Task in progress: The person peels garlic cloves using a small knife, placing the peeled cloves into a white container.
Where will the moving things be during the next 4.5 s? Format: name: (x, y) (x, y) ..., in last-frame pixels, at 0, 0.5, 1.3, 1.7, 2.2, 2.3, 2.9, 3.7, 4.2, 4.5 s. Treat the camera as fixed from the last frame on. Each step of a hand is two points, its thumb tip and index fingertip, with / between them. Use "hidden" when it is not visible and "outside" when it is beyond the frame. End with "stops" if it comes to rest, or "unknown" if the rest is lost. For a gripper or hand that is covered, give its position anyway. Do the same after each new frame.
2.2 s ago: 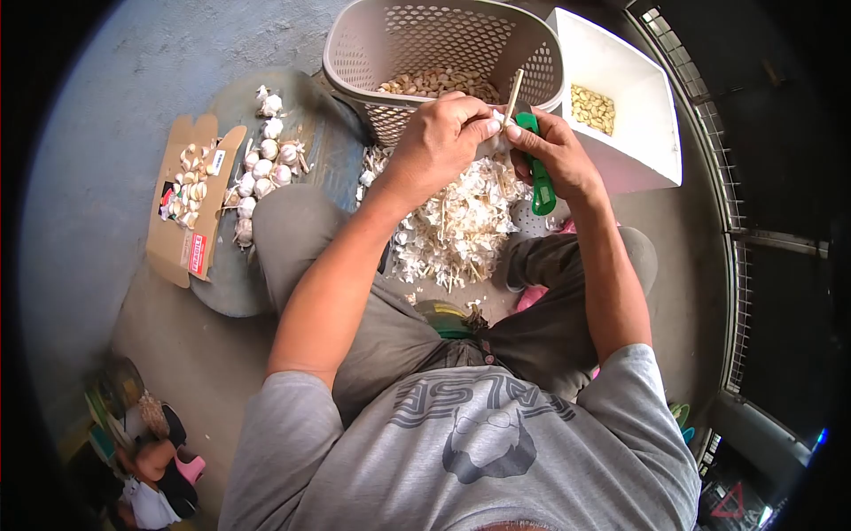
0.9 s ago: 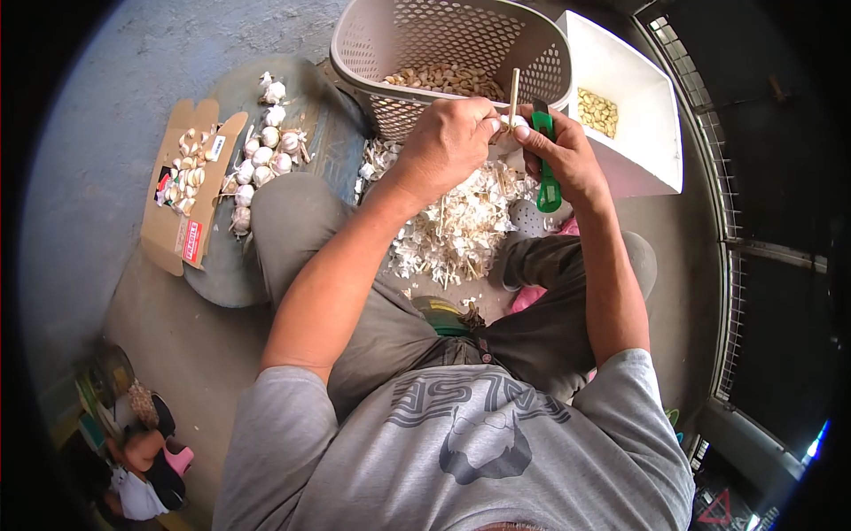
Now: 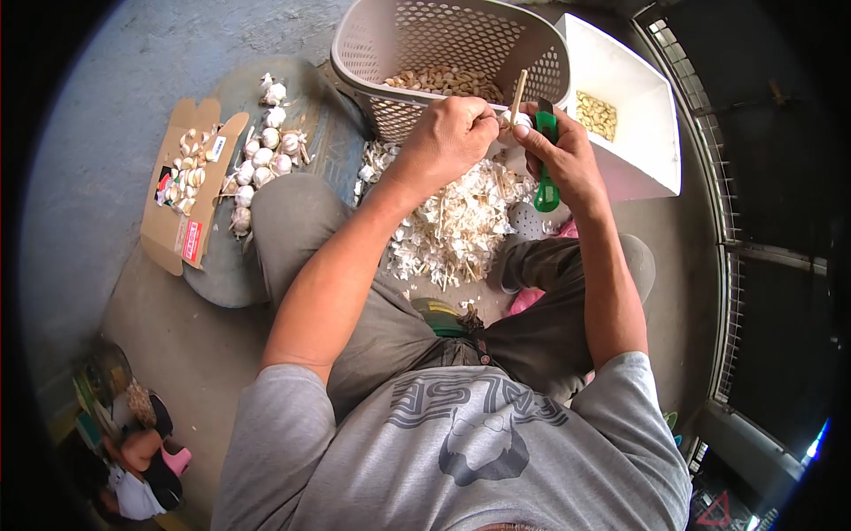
white garlic bulb with long stem: (515, 126) (509, 127) (523, 118) (512, 121) (542, 116) (540, 117) (516, 128) (519, 120) (514, 127) (516, 130)
left hand: (494, 121)/(488, 128) (496, 126)/(485, 127) (478, 134)/(476, 127) (497, 117)/(503, 113) (499, 126)/(497, 125) (509, 131)/(504, 124) (495, 142)/(498, 111) (514, 137)/(516, 109) (501, 137)/(508, 112) (482, 126)/(494, 111)
right hand: (515, 126)/(515, 116) (504, 132)/(510, 120) (544, 117)/(529, 103) (529, 122)/(512, 106) (550, 115)/(540, 99) (547, 116)/(543, 101) (522, 123)/(523, 119) (524, 117)/(521, 109) (515, 129)/(520, 114) (509, 135)/(517, 114)

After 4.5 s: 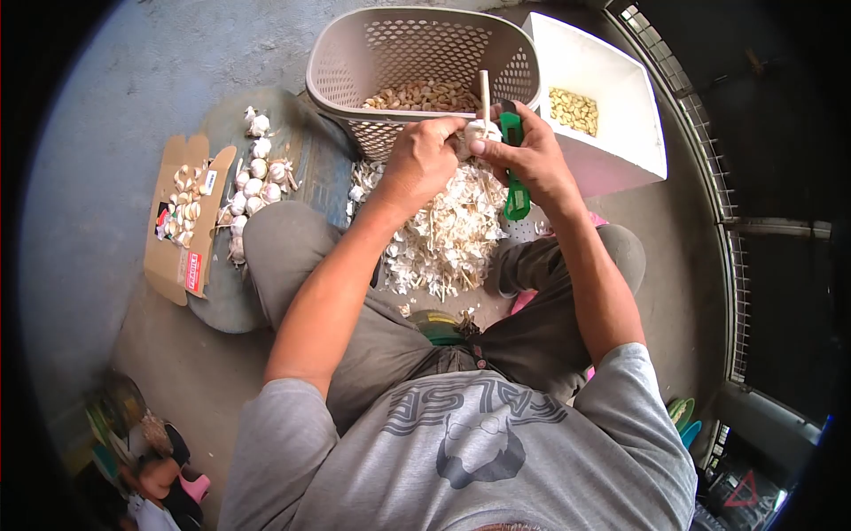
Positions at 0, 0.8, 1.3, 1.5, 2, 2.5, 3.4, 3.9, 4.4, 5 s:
white garlic bulb with long stem: (481, 135) (464, 146) (453, 126) (451, 122) (464, 130) (457, 129) (462, 142) (464, 142) (465, 138) (454, 128)
left hand: (450, 136)/(461, 120) (458, 109)/(476, 129) (436, 98)/(462, 115) (440, 95)/(460, 110) (456, 104)/(469, 112) (438, 105)/(461, 113) (460, 113)/(469, 126) (463, 115)/(472, 129) (465, 112)/(467, 123) (450, 103)/(459, 115)
right hand: (471, 142)/(480, 120) (471, 136)/(474, 137) (490, 137)/(485, 128) (480, 137)/(482, 126) (483, 132)/(490, 138) (470, 134)/(474, 142) (476, 126)/(484, 136) (479, 133)/(494, 142) (478, 135)/(482, 139) (480, 127)/(491, 136)

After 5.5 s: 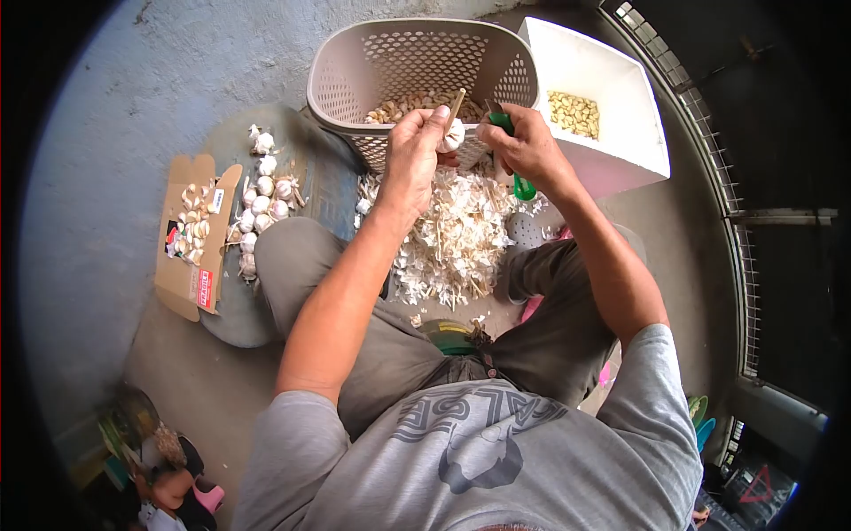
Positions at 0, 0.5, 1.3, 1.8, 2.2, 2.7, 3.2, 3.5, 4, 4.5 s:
white garlic bulb with long stem: (451, 134) (450, 128) (449, 140) (439, 120) (447, 127) (449, 122) (455, 128) (456, 126) (457, 132) (450, 121)
green utility knife: (512, 150) (497, 155) (494, 156) (489, 145) (490, 151) (508, 155) (506, 158) (502, 152) (500, 153) (510, 162)
left hand: (440, 109)/(450, 120) (439, 101)/(450, 117) (441, 105)/(455, 122) (422, 100)/(441, 107) (440, 106)/(452, 113) (439, 100)/(456, 110) (437, 106)/(460, 113) (446, 105)/(459, 111) (454, 108)/(465, 115) (440, 103)/(453, 105)
right hand: (474, 126)/(483, 136) (464, 137)/(474, 142) (451, 137)/(460, 118) (470, 141)/(475, 137) (473, 146)/(482, 147) (467, 120)/(481, 139) (474, 123)/(474, 127) (474, 142)/(490, 144) (477, 148)/(492, 150) (470, 125)/(477, 140)

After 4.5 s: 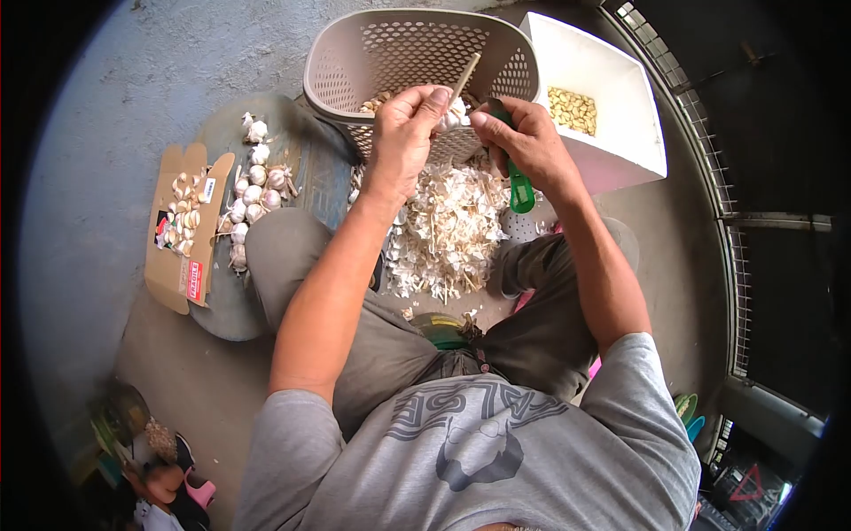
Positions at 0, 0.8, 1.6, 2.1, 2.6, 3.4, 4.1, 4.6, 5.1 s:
white garlic bulb with long stem: (452, 112) (452, 114) (450, 117) (466, 132) (446, 119) (461, 125) (469, 132) (454, 121) (465, 130)
green utility knife: (512, 155) (507, 157) (521, 149) (510, 153) (511, 152) (498, 160) (501, 153) (494, 165) (512, 147)
left hand: (443, 93)/(456, 95) (439, 92)/(457, 100) (433, 90)/(458, 96) (463, 107)/(479, 114) (436, 93)/(456, 98) (453, 99)/(468, 104) (481, 113)/(472, 109) (452, 99)/(457, 98) (478, 113)/(474, 110)
right hand: (473, 116)/(479, 131) (468, 125)/(472, 133) (484, 128)/(494, 130) (484, 146)/(493, 147) (491, 150)/(502, 153) (482, 158)/(495, 160) (477, 152)/(493, 157) (456, 140)/(462, 146) (493, 151)/(499, 139)

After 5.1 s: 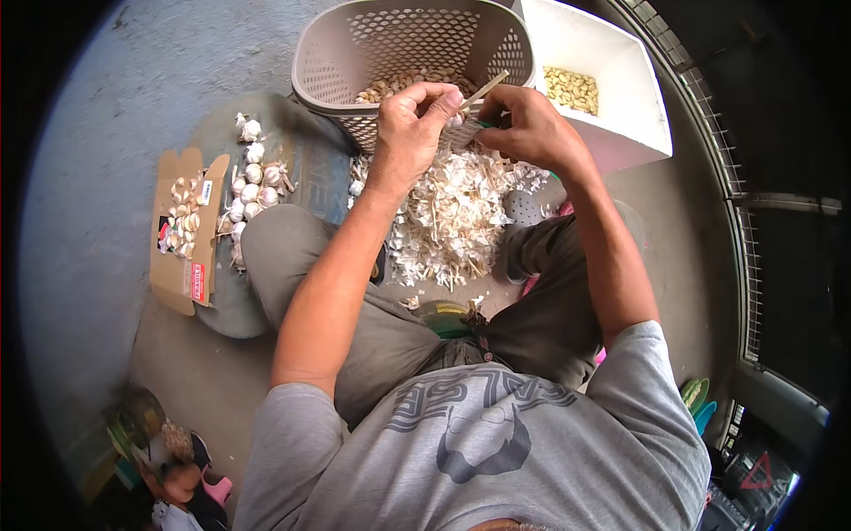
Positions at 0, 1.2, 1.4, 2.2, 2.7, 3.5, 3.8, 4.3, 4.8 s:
white garlic bulb with long stem: (452, 114) (434, 108) (443, 112) (451, 129) (446, 120) (441, 109) (440, 111) (441, 110) (448, 105)
green utility knife: (504, 129) (496, 118) (497, 119) (494, 127) (483, 127) (499, 141) stops
left hand: (463, 95)/(461, 93) (422, 80)/(440, 88) (433, 80)/(453, 94) (450, 90)/(462, 118) (440, 85)/(454, 109) (415, 71)/(452, 94) (409, 75)/(448, 96) (410, 74)/(447, 97) (430, 86)/(453, 95)
right hand: (483, 134)/(490, 121) (482, 111)/(485, 102) (483, 113)/(488, 104) (469, 128)/(475, 123) (469, 128)/(482, 128) (453, 115)/(464, 117) (463, 121)/(470, 122) (467, 110)/(468, 116) (468, 111)/(468, 115)

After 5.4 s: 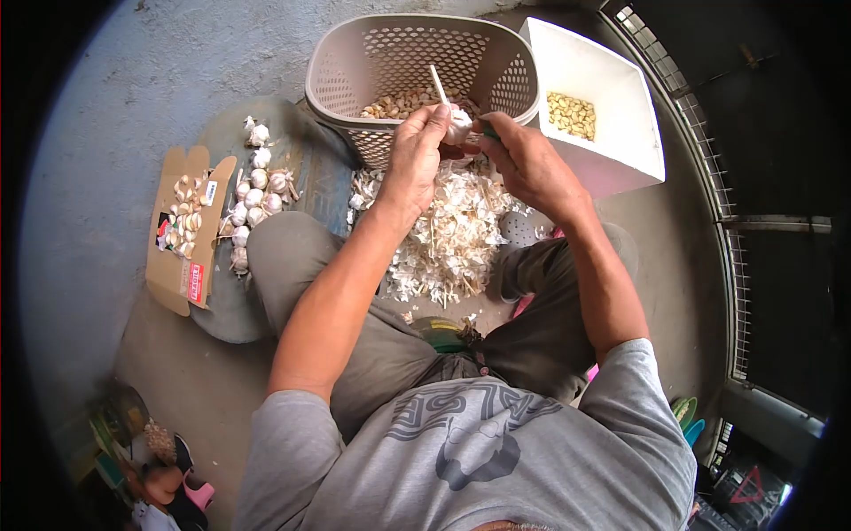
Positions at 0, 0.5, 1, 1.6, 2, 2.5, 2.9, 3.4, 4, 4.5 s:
white garlic bulb with long stem: (456, 125) (459, 125) (459, 129) (459, 122) (465, 128) (447, 123) (436, 113) (453, 118) (453, 117) (427, 106)
green utility knife: (500, 141) (494, 147) (490, 151) (485, 144) hidden hidden hidden (479, 131) (481, 138) (484, 145)
left hand: (444, 106)/(460, 109) (450, 106)/(462, 112) (455, 108)/(462, 113) (457, 105)/(459, 106) (467, 114)/(463, 116) (445, 103)/(441, 112) (434, 96)/(428, 96) (444, 100)/(446, 104) (465, 110)/(455, 102) (417, 88)/(419, 90)
right hand: (483, 141)/(490, 139) (482, 152)/(493, 148) (486, 157)/(493, 154) (480, 148)/(490, 148) (489, 156)/(494, 156) (467, 141)/(478, 147) (456, 133)/(468, 134) (474, 137)/(486, 134) (476, 142)/(485, 146) (459, 127)/(462, 127)

